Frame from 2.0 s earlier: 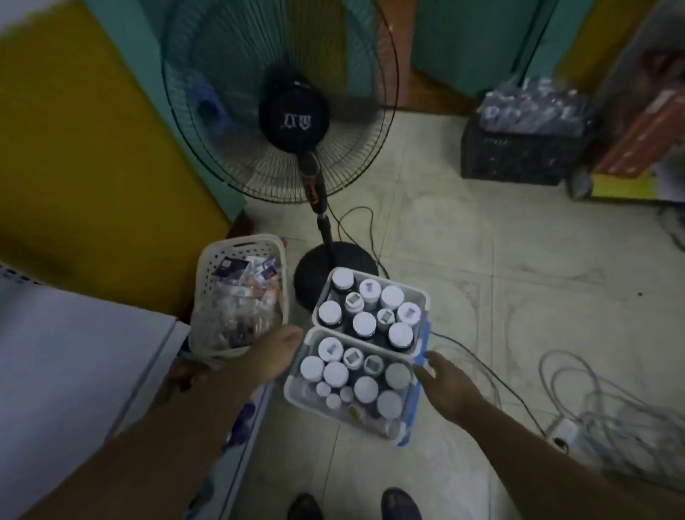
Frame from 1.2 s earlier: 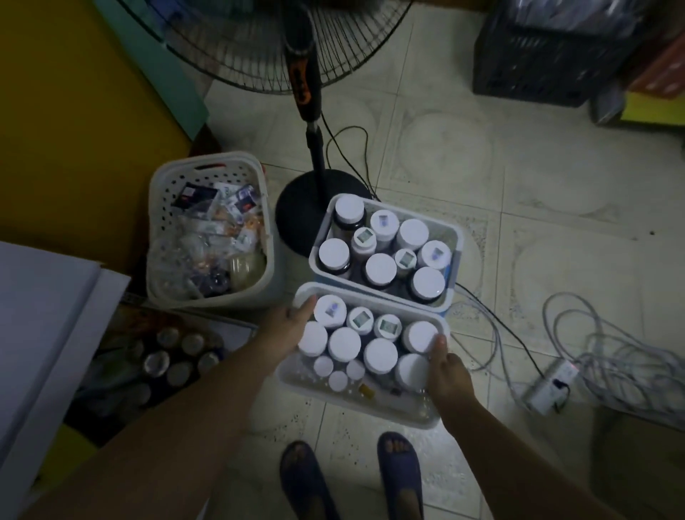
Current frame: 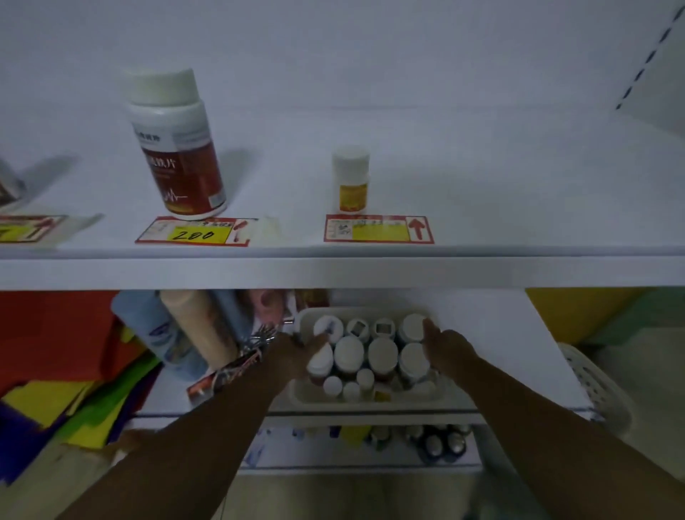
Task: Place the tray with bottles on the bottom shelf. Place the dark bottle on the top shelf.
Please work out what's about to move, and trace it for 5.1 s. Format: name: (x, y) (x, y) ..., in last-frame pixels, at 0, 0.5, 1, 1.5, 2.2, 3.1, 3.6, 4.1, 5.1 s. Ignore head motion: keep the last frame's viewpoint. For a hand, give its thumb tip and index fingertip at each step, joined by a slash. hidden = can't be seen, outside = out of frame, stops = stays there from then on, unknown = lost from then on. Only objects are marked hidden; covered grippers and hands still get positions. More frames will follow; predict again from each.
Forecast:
white perforated tray of red and white bottles: (367, 359) (355, 360) (336, 346) stops
white tray of dark and white bottles: outside outside outside outside outside (587, 375) (493, 355) (478, 354) (478, 354)
dark bottle with pink label: outside outside outside outside outside (625, 408) (517, 372) (534, 368) outside
dark bottle with pink label: outside outside outside outside outside outside (567, 376) (569, 367) outside
dark bottle with pink label: outside outside outside outside outside (524, 387) (453, 368) hidden hidden
small white bottle with orange-green label: outside outside outside outside outside (572, 366) (482, 345) (538, 347) hidden
small white bottle with orange-green label: outside outside outside outside outside (647, 385) (528, 354) hidden hidden
white bottle with grey print: outside outside outside outside outside (647, 351) (527, 326) (532, 325) hidden
white bottle with grey print: outside outside outside outside outside outside (558, 342) (556, 338) hidden
white bottle with grey print: outside outside outside outside outside (597, 343) (495, 323) (499, 321) hidden
red and white bottle: (414, 361) (402, 354) hidden hidden hidden (401, 349) (401, 349) (401, 349) hidden
left hand: (325, 334)/(311, 354) (319, 322)/(298, 335) (612, 423)/(590, 393) outside outside (585, 391)/(557, 362) (489, 358)/(463, 320) (520, 364)/(517, 340) outside/(648, 371)
right hand: (425, 318)/(423, 353) (413, 315)/(417, 347) outside outside outside (660, 379)/(664, 359) (536, 351)/(554, 342) (558, 377)/(569, 341) outside/(646, 358)

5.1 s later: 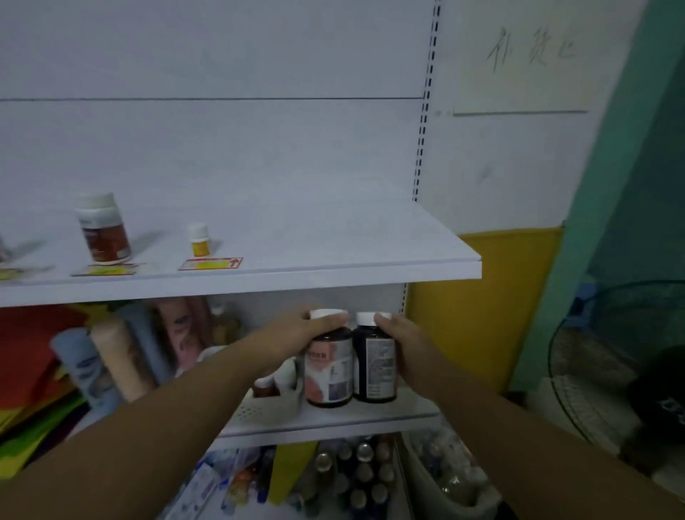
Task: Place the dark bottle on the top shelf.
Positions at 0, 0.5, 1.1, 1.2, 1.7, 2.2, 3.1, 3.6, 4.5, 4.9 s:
dark bottle with pink label: (329, 361) (112, 371) outside outside outside outside outside outside stops
dark bottle with pink label: (375, 359) (206, 355) outside outside outside outside outside outside stops
left hand: (349, 315)/(343, 323) (121, 277)/(164, 288) outside outside outside outside outside outside (114, 375)/(181, 320) (270, 356)/(293, 330)
right hand: (370, 317)/(363, 324) (169, 301)/(181, 294) outside outside outside outside outside outside (98, 416)/(172, 354) (280, 394)/(320, 358)

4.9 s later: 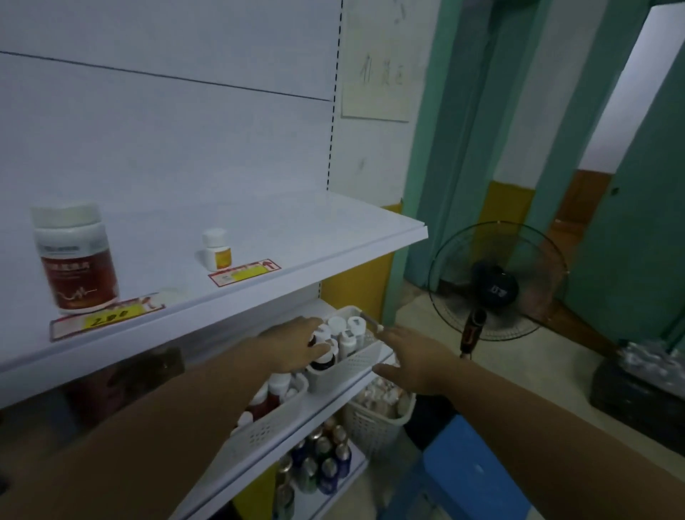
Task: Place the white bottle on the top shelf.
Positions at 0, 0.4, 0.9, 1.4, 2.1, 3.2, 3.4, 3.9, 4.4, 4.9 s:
small white bottle with orange-green label: hidden (338, 340) (333, 350) (335, 327) (317, 409) hidden hidden outside outside hidden
small white bottle with orange-green label: (347, 344) (347, 344) (349, 340) (351, 320) (336, 371) outside outside outside outside outside
left hand: (331, 343)/(322, 318) (335, 340)/(327, 321) (330, 346)/(321, 342) (339, 328)/(328, 320) (320, 332)/(281, 359) unknown
right hand: (370, 363)/(373, 325) (370, 339)/(364, 319) (353, 338)/(344, 333) (348, 323)/(345, 312) (325, 334)/(294, 344) outside outside outside outside (20, 226)/(28, 153)

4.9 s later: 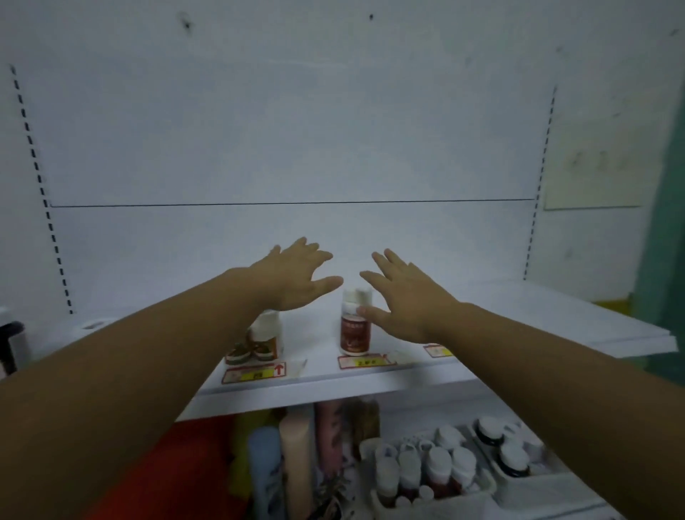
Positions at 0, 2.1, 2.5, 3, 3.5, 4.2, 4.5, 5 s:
white bottle with grey print: hidden (544, 428) (563, 421) (569, 443) outside (206, 391) (135, 363) (83, 265)
white bottle with grey print: hidden (558, 444) (575, 425) (576, 437) (483, 467) (256, 357) (192, 338) (159, 343)
left hand: (340, 276)/(331, 250) (545, 437)/(529, 423) (565, 412)/(542, 392) (552, 416)/(554, 405) (497, 495)/(445, 438) (202, 346)/(198, 340) (136, 323)/(132, 324) (90, 246)/(88, 226)
right hand: (357, 303)/(359, 264) (562, 457)/(555, 432) (579, 427)/(568, 401) (594, 415)/(560, 413) (506, 432)/(433, 424) (243, 315)/(230, 315) (168, 298)/(169, 294) (138, 326)/(150, 313)

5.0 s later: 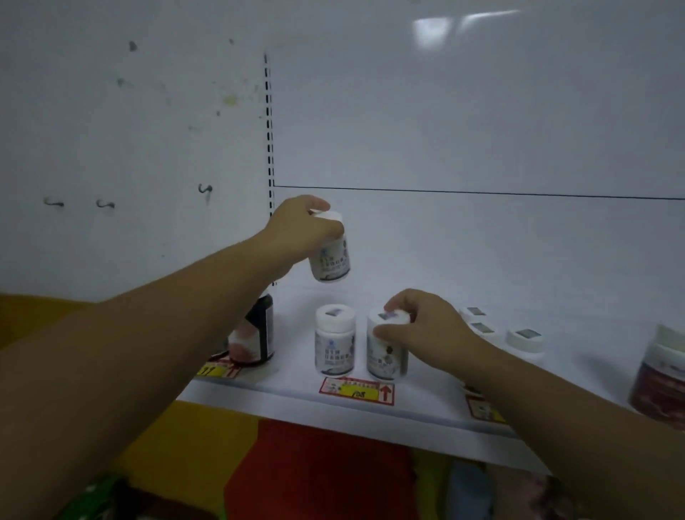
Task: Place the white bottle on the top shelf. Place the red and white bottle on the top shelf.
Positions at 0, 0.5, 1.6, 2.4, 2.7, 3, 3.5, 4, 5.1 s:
white bottle with grey print: (329, 248) (332, 304) hidden hidden hidden hidden hidden hidden (344, 303)
left hand: (340, 228)/(332, 207) (352, 305)/(351, 298) outside outside outside outside outside outside outside/(642, 403)
right hand: (375, 322)/(383, 309) (364, 332)/(372, 318) outside outside outside outside outside outside outside/(663, 413)

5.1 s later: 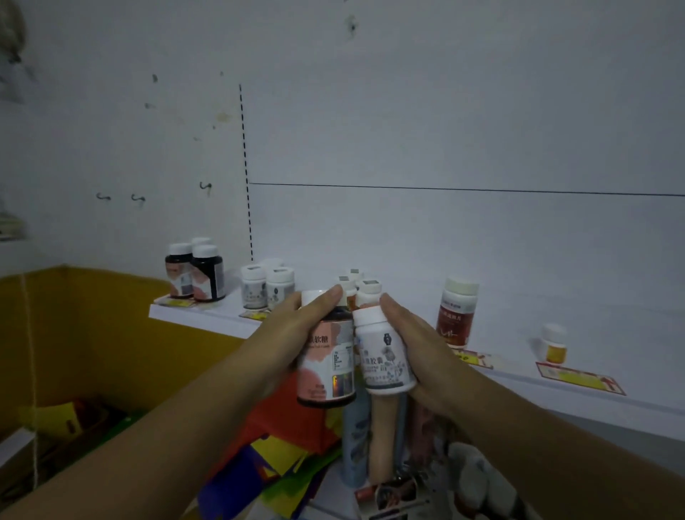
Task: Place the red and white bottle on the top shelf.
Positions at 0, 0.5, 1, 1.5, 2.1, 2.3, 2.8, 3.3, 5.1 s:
dark bottle with pink label: (325, 351) (260, 229) (226, 208) (212, 205) (227, 255) (229, 266) (226, 258) hidden hidden
white bottle with grey print: (383, 350) (314, 228) (293, 242) (283, 262) (278, 260) (278, 260) (278, 260) hidden hidden
red and white bottle: outside outside outside outside outside outside outside outside (599, 516)
left hand: (345, 294)/(345, 295) (277, 194)/(276, 208) (239, 179)/(243, 183) (221, 182)/(223, 182) (248, 243)/(228, 233) (241, 253)/(226, 245) (262, 212)/(271, 199) (359, 241)/(369, 219) (551, 484)/(539, 460)
right hand: (376, 300)/(353, 301) (311, 196)/(303, 209) (290, 229)/(301, 231) (289, 259)/(304, 255) (243, 229)/(241, 236) (237, 239)/(234, 245) (276, 227)/(292, 208) (376, 271)/(397, 235) (577, 506)/(591, 488)

